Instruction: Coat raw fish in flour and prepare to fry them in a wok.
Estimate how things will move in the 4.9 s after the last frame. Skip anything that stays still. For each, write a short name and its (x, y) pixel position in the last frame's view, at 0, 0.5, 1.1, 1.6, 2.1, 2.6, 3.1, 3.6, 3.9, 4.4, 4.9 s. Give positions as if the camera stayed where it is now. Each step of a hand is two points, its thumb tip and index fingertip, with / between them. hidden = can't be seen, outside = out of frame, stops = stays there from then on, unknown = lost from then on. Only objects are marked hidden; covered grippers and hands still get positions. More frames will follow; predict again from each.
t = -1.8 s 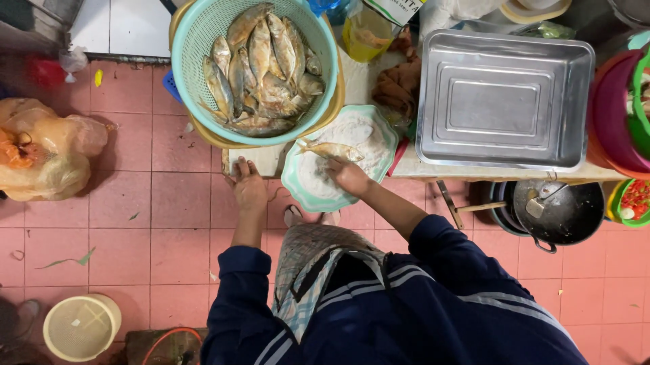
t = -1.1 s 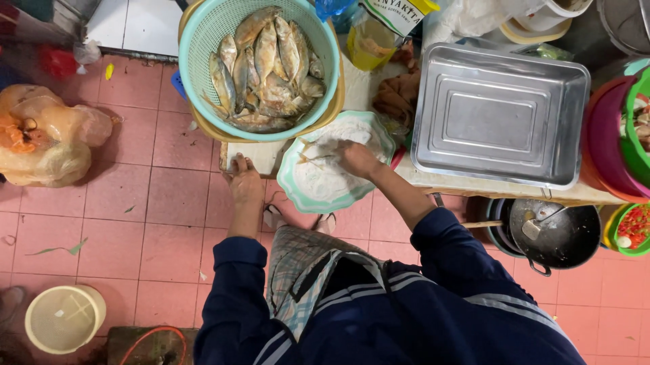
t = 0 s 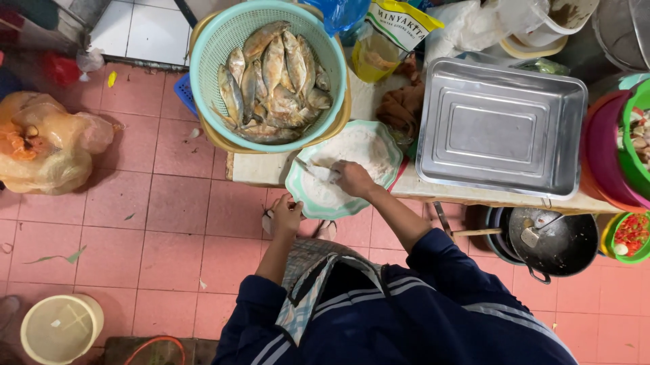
small yellowish raw fish: (325, 173) (332, 173) (327, 168) (340, 170) (337, 165) (340, 169) (341, 166) (346, 164) (357, 151) stops
left hand: (299, 201)/(293, 194) (299, 202)/(291, 193) (299, 202)/(290, 194) (299, 203)/(290, 196) (299, 205)/(289, 197) (299, 203)/(290, 196) (299, 202)/(290, 196) (299, 201)/(290, 195) (299, 202)/(288, 195) (293, 195)/(288, 191) (283, 191)/(281, 185)
right hand: (337, 182)/(332, 171) (330, 153)/(333, 141) (336, 176)/(336, 161) (363, 154)/(361, 139) (345, 167)/(341, 161) (357, 181)/(353, 168) (353, 168)/(354, 169) (355, 177)/(351, 164) (366, 156)/(366, 143) (354, 167)/(358, 169) (335, 127)/(338, 117)

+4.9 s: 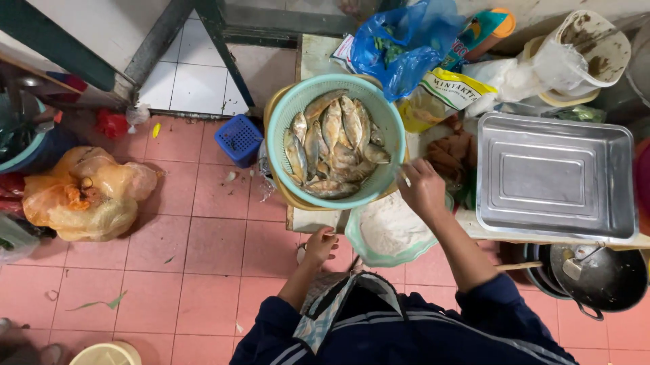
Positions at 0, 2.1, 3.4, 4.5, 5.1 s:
small brownish raw fish: (321, 104) (395, 210) (394, 210) (402, 213) (401, 213)
left hand: (337, 235)/(333, 228) (354, 249)/(345, 242) (356, 250)/(346, 244) (359, 250)/(342, 246) (360, 250)/(349, 245)
right hand: (396, 178)/(399, 169) (379, 226)/(379, 222) (401, 224)/(397, 212) (409, 220)/(405, 212) (412, 218)/(407, 209)

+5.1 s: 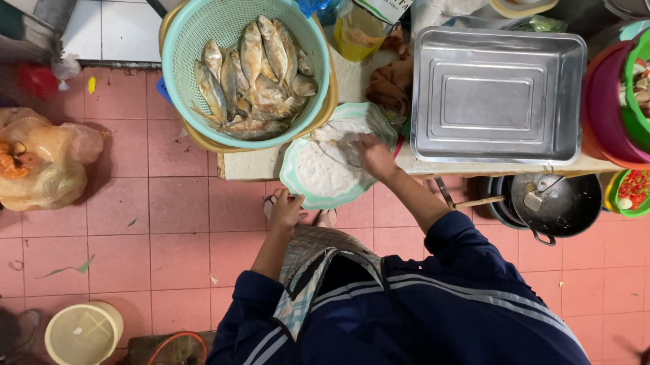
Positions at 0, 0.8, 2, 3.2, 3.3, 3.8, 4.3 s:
small silver-yellow raw fish: (210, 90) (210, 90) (210, 90) (229, 68) (243, 67) (324, 159) (328, 160)
left hand: (303, 194)/(294, 190) (303, 191)/(289, 188) (294, 191)/(288, 184) (284, 195)/(284, 186) (286, 197)/(286, 188) (297, 202)/(292, 194) (301, 203)/(294, 195)
right hand: (357, 156)/(352, 147) (357, 159)/(351, 148) (356, 157)/(354, 149) (236, 74)/(236, 46) (248, 74)/(245, 48) (328, 167)/(323, 153) (321, 190)/(319, 176)

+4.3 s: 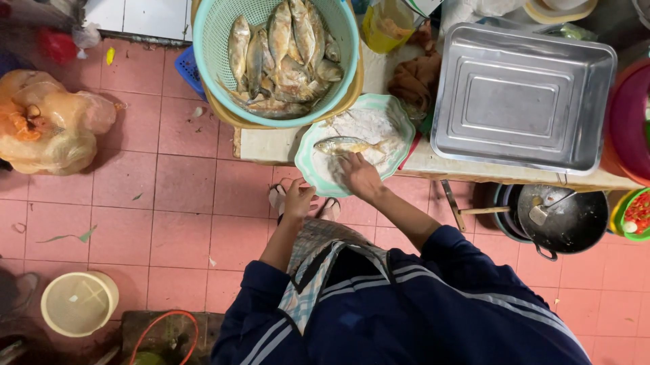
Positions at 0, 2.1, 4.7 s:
right hand: (336, 175)/(335, 161) (353, 165)/(350, 164) (362, 142)/(354, 135)

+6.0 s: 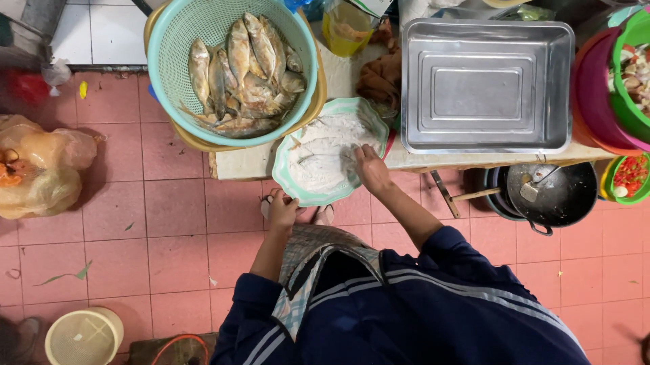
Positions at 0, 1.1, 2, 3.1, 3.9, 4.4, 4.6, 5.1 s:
small grey raw fish: (217, 82) (217, 82) (200, 79) (314, 167) (320, 160) (307, 169) stops
left hand: (296, 196)/(289, 190) (264, 188)/(259, 181) (237, 187)/(237, 180) (284, 205)/(284, 196) (294, 201)/(291, 196) stops
right hand: (357, 166)/(357, 153) (346, 146)/(349, 147) (187, 73)/(192, 80) (323, 160)/(321, 159) (321, 185)/(321, 183) (319, 167)/(317, 163) (316, 173)/(318, 173) (330, 148)/(322, 139)

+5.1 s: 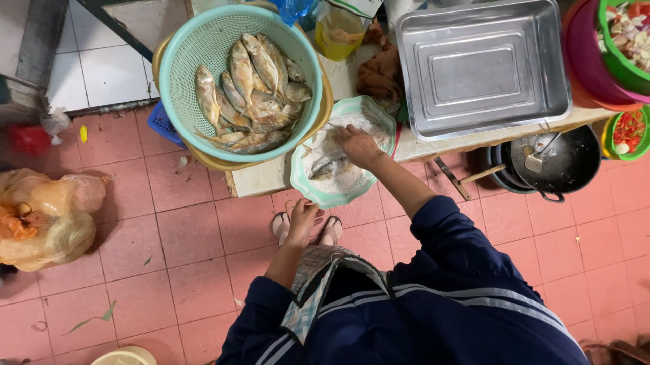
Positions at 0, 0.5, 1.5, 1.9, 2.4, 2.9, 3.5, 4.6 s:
small brownish raw fish: (347, 135) (354, 123) stops
small silver-yellow raw fish: (333, 147) (333, 147) (341, 146) (340, 154) (358, 138) stops
small grey raw fish: (329, 168) (329, 168) (329, 168) (329, 168) (329, 168) (339, 154) (345, 153) (334, 150)
right hand: (345, 146)/(336, 139) (362, 125)/(358, 122) (343, 158)/(340, 155) (353, 149)/(351, 147) (348, 159)/(347, 155) (334, 159)/(331, 153) (349, 170)/(349, 171) (355, 172)/(357, 165)

